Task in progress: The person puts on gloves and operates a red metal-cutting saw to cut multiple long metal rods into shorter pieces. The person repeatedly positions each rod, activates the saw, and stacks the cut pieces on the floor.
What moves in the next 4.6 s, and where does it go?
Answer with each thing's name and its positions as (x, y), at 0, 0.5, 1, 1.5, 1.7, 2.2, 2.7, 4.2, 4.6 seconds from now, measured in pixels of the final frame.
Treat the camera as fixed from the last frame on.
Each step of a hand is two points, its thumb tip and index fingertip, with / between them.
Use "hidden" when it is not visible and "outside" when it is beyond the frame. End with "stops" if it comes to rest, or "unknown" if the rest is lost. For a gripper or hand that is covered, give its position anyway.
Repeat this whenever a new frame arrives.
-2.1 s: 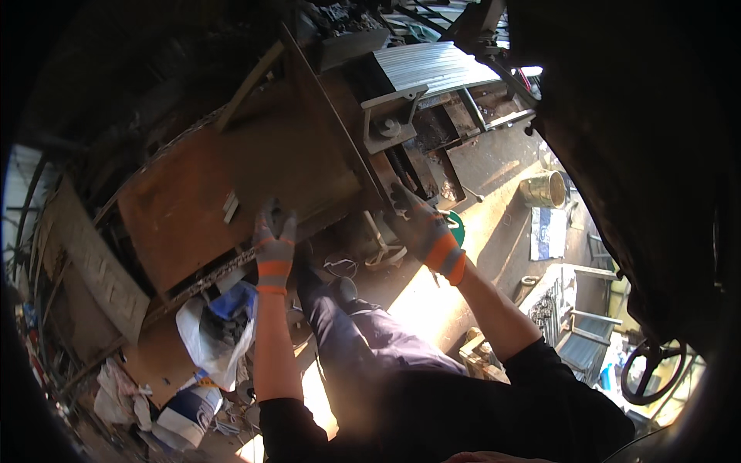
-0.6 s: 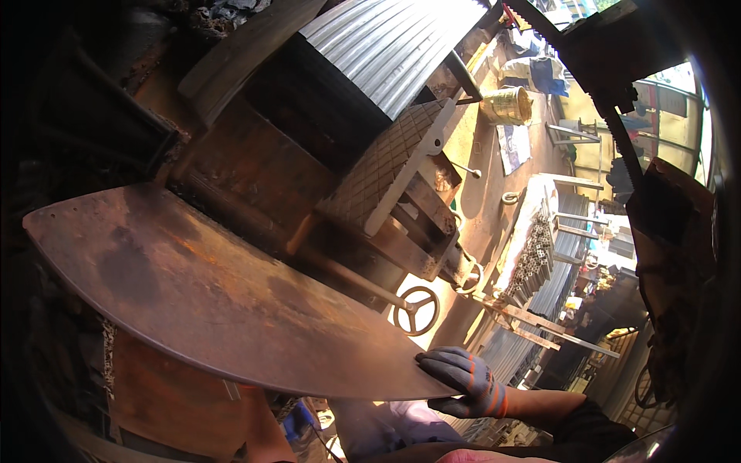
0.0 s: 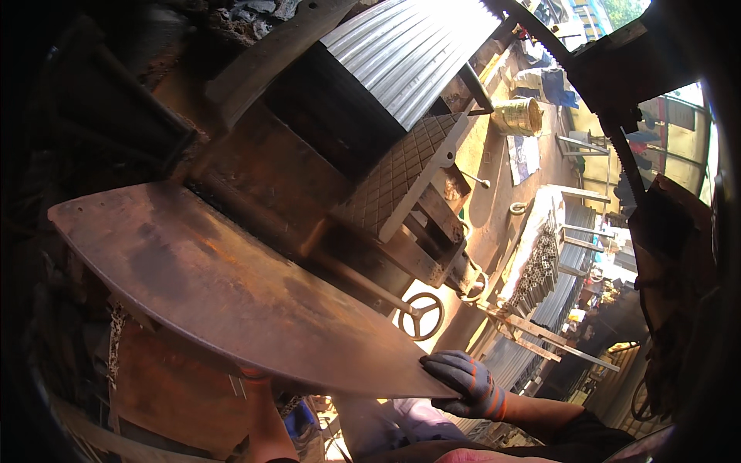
bundle of long silver metal tubes: (426, 49) (426, 49) (426, 49) (426, 49) (426, 49) (426, 49) (426, 49) (426, 49) (466, 3)
large rusty steel plate: (243, 295) (252, 283) (316, 306) (332, 366) (332, 366) (332, 366) hidden hidden hidden
left hand: (260, 335)/(241, 326) (254, 318)/(238, 308) (239, 300)/(214, 287) (426, 389)/(415, 380) (413, 384)/(402, 377) (423, 373)/(409, 369) (582, 216)/(579, 202) (512, 38)/(506, 40) (493, 38)/(493, 43)
right hand: (429, 404)/(427, 365) (431, 396)/(428, 359) (447, 379)/(447, 341) (484, 376)/(485, 363) (490, 378)/(491, 369) (506, 352)/(501, 344) (522, 303)/(518, 304) (558, 1)/outside outside

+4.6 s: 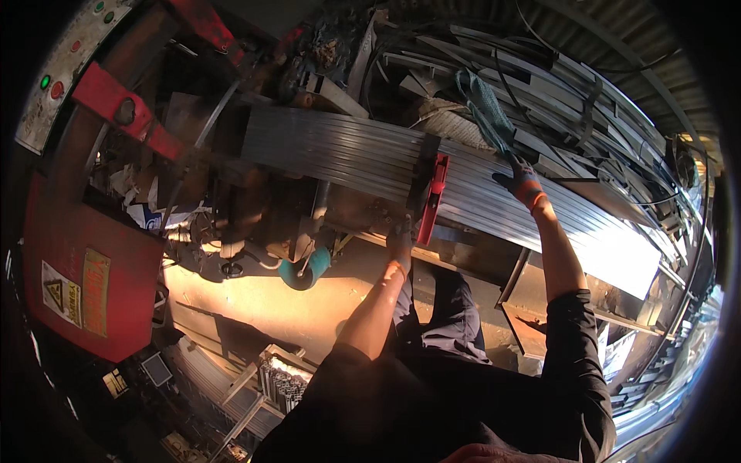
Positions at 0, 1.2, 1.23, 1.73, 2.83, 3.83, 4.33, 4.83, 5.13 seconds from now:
bundle of long silver metal tubes: (469, 189) (425, 175) (425, 175) (413, 166) (407, 171) (416, 186) (446, 190) (457, 197) (480, 184)
red strap tensioner: (433, 197) (446, 198) (445, 197) (427, 187) (405, 180) (373, 171) stops
dark webbing strap: (423, 174) (423, 169) (422, 168) (403, 158) (384, 155) (359, 140) (367, 133) stops
left hand: (407, 217)/(409, 224) (430, 208)/(433, 202) (429, 208)/(432, 201) (419, 200)/(417, 198) (395, 198)/(394, 192) (351, 194)/(363, 189) (409, 249)/(416, 245) (437, 209)/(444, 210) (479, 267)/(480, 262)
right hand: (496, 177)/(506, 152) (522, 187)/(519, 174) (522, 188)/(518, 176) (500, 175)/(498, 165) (472, 167)/(471, 157) (425, 157)/(441, 151) (426, 166)/(436, 143) (540, 317)/(551, 315) (538, 339)/(546, 332)

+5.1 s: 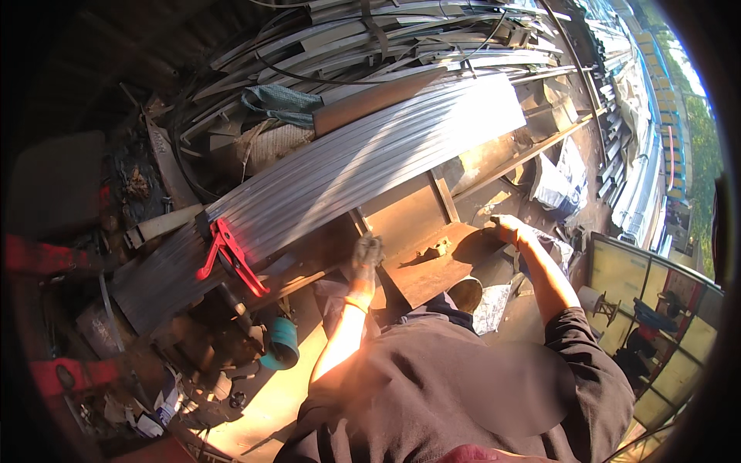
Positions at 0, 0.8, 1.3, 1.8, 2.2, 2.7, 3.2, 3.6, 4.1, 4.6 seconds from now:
bundle of long silver metal tubes: (322, 183) (322, 183) (322, 183) (342, 164) (314, 194) (310, 198) (310, 201) (314, 201) (317, 204) (325, 197)
left hand: (375, 241)/(375, 234) (437, 291)/(442, 270) (431, 281)/(426, 268) (402, 299)/(380, 315) (439, 268)/(438, 263) (458, 266)/(449, 269) (457, 264)/(451, 265) (469, 256)/(465, 256) (501, 240)/(502, 241) (525, 223)/(525, 227)
right hand: (486, 235)/(488, 222) (478, 223)/(478, 235) (511, 222)/(496, 230) (516, 113)/(511, 114) (492, 89)/(480, 99) (498, 88)/(486, 94) (491, 82)/(479, 92) stops

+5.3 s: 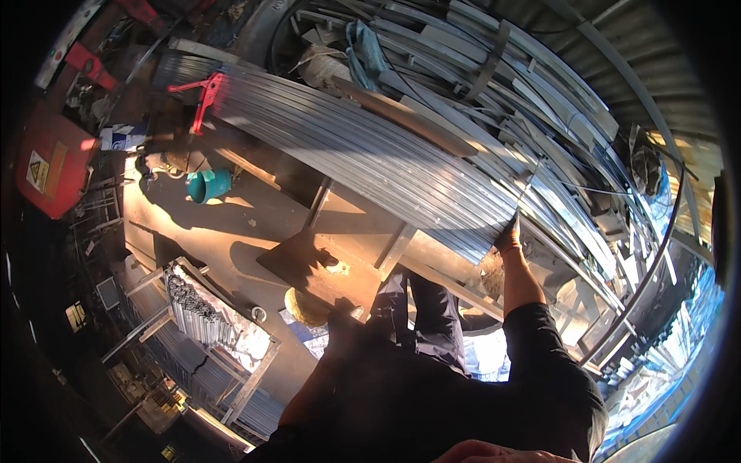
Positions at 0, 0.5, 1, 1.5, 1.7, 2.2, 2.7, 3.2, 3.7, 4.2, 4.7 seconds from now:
bundle of long silver metal tubes: (324, 139) (312, 100) stops
red strap tensioner: (206, 98) (206, 98) (206, 98) (206, 98) (206, 98) (212, 99) (229, 102) (224, 101) (232, 96) (263, 110) (307, 137)
dark webbing strap: hidden hidden hidden hidden (173, 101) (195, 90) (210, 90) (205, 87) (214, 85) (239, 114) (283, 122)
left hand: (358, 312)/(355, 315) (364, 305)/(367, 298) (270, 263)/(275, 250) (215, 208)/(223, 199) (200, 187)/(201, 174) (214, 128)/(207, 117) (232, 129)/(231, 117) (211, 117)/(221, 115) (229, 122)/(235, 120) (243, 139)/(254, 141) (276, 166)/(280, 174)
right hand: (516, 207)/(499, 202) (490, 264)/(484, 268) (435, 241)/(441, 238) (333, 199)/(337, 188) (340, 216)/(346, 207) (274, 157)/(290, 153) (221, 124)/(231, 119) (217, 131)/(222, 123) (219, 111)/(228, 117) (260, 122)/(265, 130) (298, 164)/(299, 167)

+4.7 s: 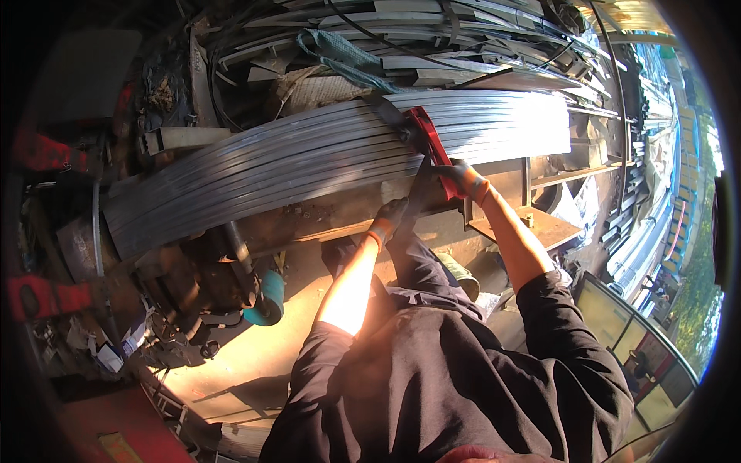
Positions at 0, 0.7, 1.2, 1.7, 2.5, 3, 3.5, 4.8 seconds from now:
bundle of long silver metal tubes: (353, 145) (353, 145) (344, 157) (338, 162) (333, 168) (326, 172) (318, 179) (330, 121)
red strap tensioner: (431, 145) (439, 154) (448, 158) (448, 158) (448, 158) (448, 158) (448, 158) (397, 159)
dark webbing strap: (408, 145) (409, 137) (389, 143) (389, 143) (389, 143) (389, 143) (389, 143) (375, 131)
left hand: (405, 197)/(410, 203) (418, 202)/(416, 199) (332, 194)/(336, 189) (374, 195)/(376, 175) (366, 185)/(361, 176) (350, 190)/(349, 180) (338, 190)/(333, 184) (381, 190)/(387, 192)
right hand: (438, 176)/(437, 178) (442, 172)/(442, 171) (362, 127)/(357, 88) (367, 110)/(356, 101) (360, 117)/(347, 102) (336, 127)/(329, 111) (320, 132)/(307, 120) (400, 181)/(398, 185)

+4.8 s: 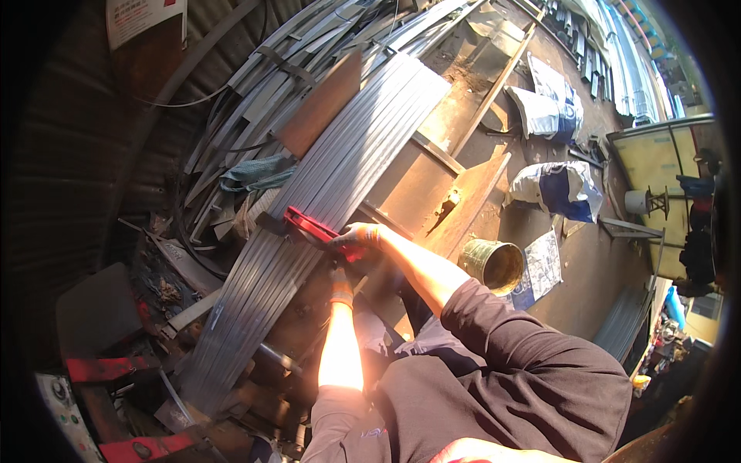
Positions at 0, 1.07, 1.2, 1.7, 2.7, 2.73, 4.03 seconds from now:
red strap tensioner: (317, 231) (385, 251) (387, 246) (501, 103) (517, 85) (513, 88) (474, 117)
dark webbing strap: (284, 229) (303, 250) (290, 266) (533, 148) (522, 34) (523, 29) hidden
left hand: (338, 255)/(348, 251) (339, 277)/(340, 267) (301, 286)/(301, 270) (469, 288)/(453, 157) (510, 35)/(480, 24) (512, 37)/(480, 26) (445, 89)/(436, 88)
right hand: (327, 247)/(338, 245) (408, 280)/(400, 270) (423, 291)/(412, 274) (575, 171)/(520, 133) (529, 87)/(520, 90) (520, 88)/(515, 92) (548, 176)/(546, 185)

